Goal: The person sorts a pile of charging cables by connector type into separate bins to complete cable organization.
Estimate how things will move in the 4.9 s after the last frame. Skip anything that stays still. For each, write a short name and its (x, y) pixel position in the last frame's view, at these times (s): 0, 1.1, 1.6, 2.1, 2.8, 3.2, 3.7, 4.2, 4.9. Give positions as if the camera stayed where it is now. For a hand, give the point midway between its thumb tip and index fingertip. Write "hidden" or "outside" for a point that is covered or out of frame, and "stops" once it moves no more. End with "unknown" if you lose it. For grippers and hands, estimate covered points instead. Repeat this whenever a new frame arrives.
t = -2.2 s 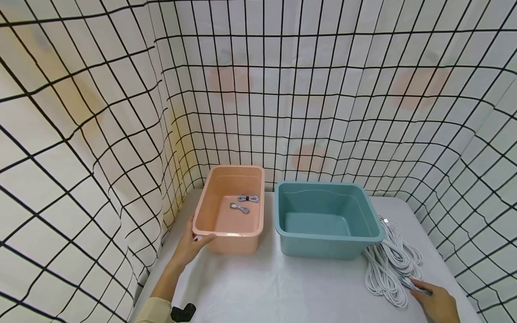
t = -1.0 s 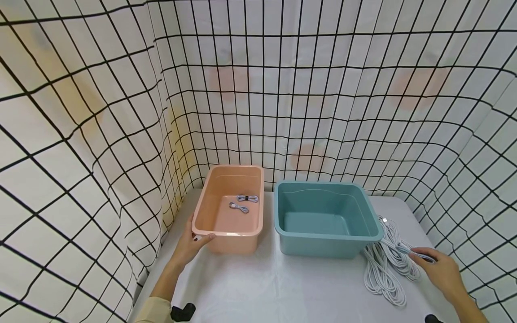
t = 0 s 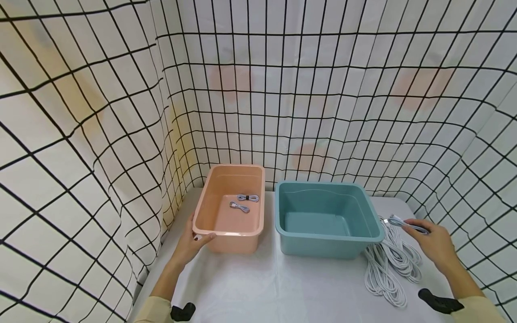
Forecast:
small gray bundled cable: (409, 225) (375, 204) (357, 195) (334, 193) (299, 183) (279, 181) (258, 175) (251, 169) (243, 179)
right hand: (408, 223) (374, 202) (356, 194) (334, 194) (300, 183) (280, 180) (258, 175) (251, 170) (247, 162)

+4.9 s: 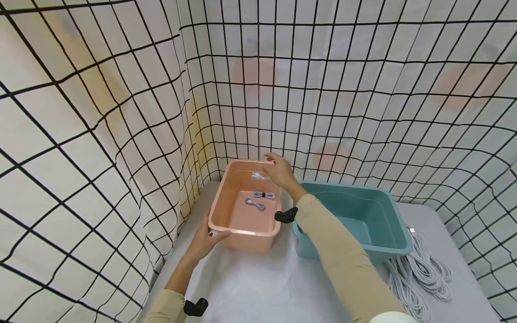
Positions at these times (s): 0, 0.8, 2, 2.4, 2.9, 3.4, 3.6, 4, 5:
small gray bundled cable: (261, 177) (265, 200) stops
left hand: (224, 219) (225, 218) (224, 213) (234, 206) (247, 202) (258, 202) (264, 202) (276, 203) (302, 212)
right hand: (266, 160) (267, 165) (283, 167) (295, 167) (309, 168) (321, 168) (326, 169) (339, 171) (372, 177)

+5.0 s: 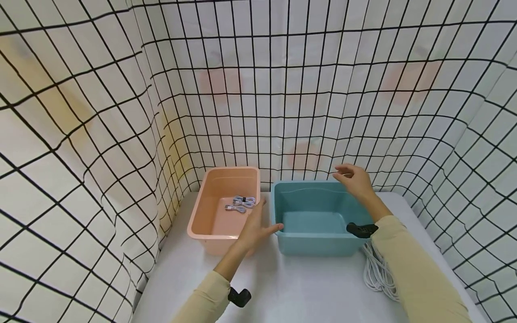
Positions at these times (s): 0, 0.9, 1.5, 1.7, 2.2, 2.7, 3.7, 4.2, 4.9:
left hand: (278, 210) (290, 215) (287, 218) (287, 219) unknown
right hand: (338, 170) (363, 177) (372, 182) (375, 185) (387, 194) (396, 206) (399, 243) (403, 243) (412, 237)

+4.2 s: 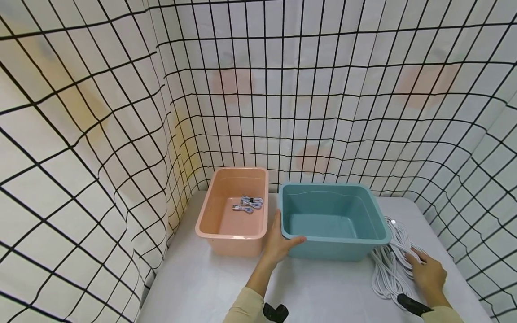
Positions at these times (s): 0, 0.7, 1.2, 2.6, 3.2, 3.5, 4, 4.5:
long white coiled cable: (407, 249) (409, 244) (411, 236) (395, 200) (376, 195) (368, 194) (354, 194) (342, 194)
right hand: (414, 250) (424, 245) (433, 240) (420, 203) (400, 197) (392, 194) (376, 191) (362, 188)

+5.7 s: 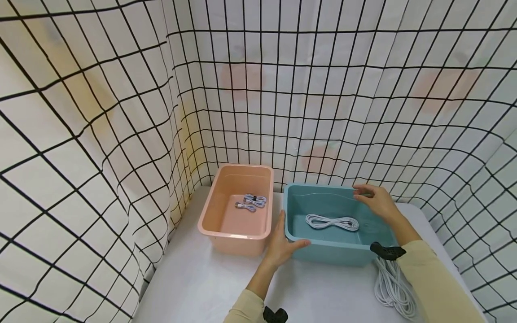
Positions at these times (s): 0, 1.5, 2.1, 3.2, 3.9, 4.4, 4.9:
long white coiled cable: hidden (414, 258) (414, 258) (414, 258) (414, 258) (414, 256) (418, 246)
right hand: (356, 190) (400, 207) (419, 228) (430, 263) (428, 268) (432, 257) (440, 248)

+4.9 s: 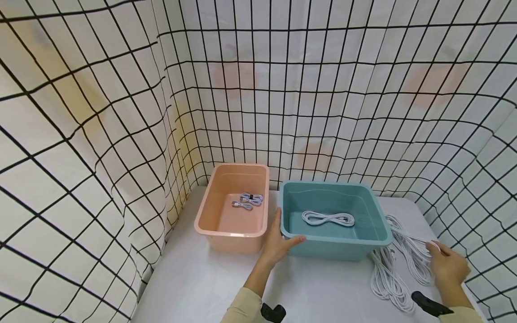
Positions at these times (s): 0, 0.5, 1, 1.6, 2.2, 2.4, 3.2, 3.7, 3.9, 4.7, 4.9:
long white coiled cable: (412, 240) (419, 213) (396, 199) (373, 196) (357, 192) (350, 193) (329, 217) stops
right hand: (434, 240) (443, 218) (420, 201) (400, 196) (382, 188) (375, 186) (364, 185) (363, 187) (366, 189) (380, 197) (386, 201)

